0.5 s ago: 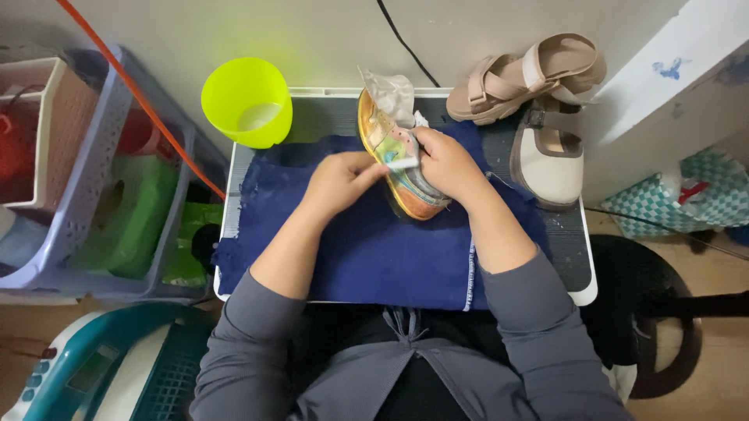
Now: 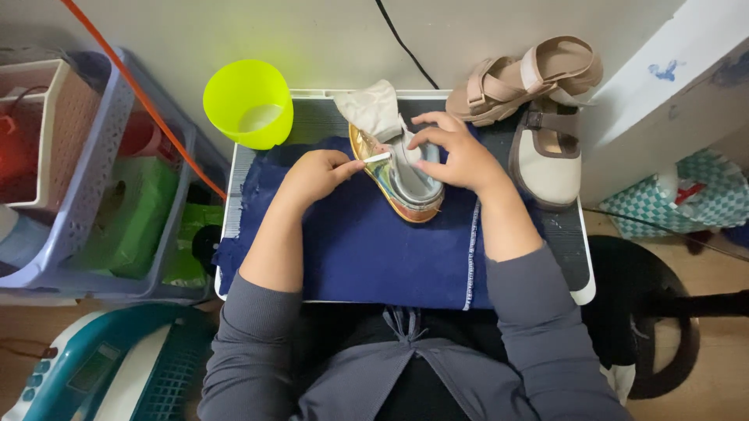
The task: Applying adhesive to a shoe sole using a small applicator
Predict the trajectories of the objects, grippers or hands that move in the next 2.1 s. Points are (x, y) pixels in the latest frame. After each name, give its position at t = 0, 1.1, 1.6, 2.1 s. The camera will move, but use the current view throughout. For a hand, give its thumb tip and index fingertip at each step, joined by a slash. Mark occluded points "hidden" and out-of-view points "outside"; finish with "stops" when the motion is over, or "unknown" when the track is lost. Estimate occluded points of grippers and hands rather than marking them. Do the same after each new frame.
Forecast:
small white applicator brush: (372, 160) (373, 181) (373, 175) (371, 183)
right hand: (418, 166)/(414, 148) (397, 162)/(393, 157) (396, 161)/(385, 142) (395, 160)/(385, 141)

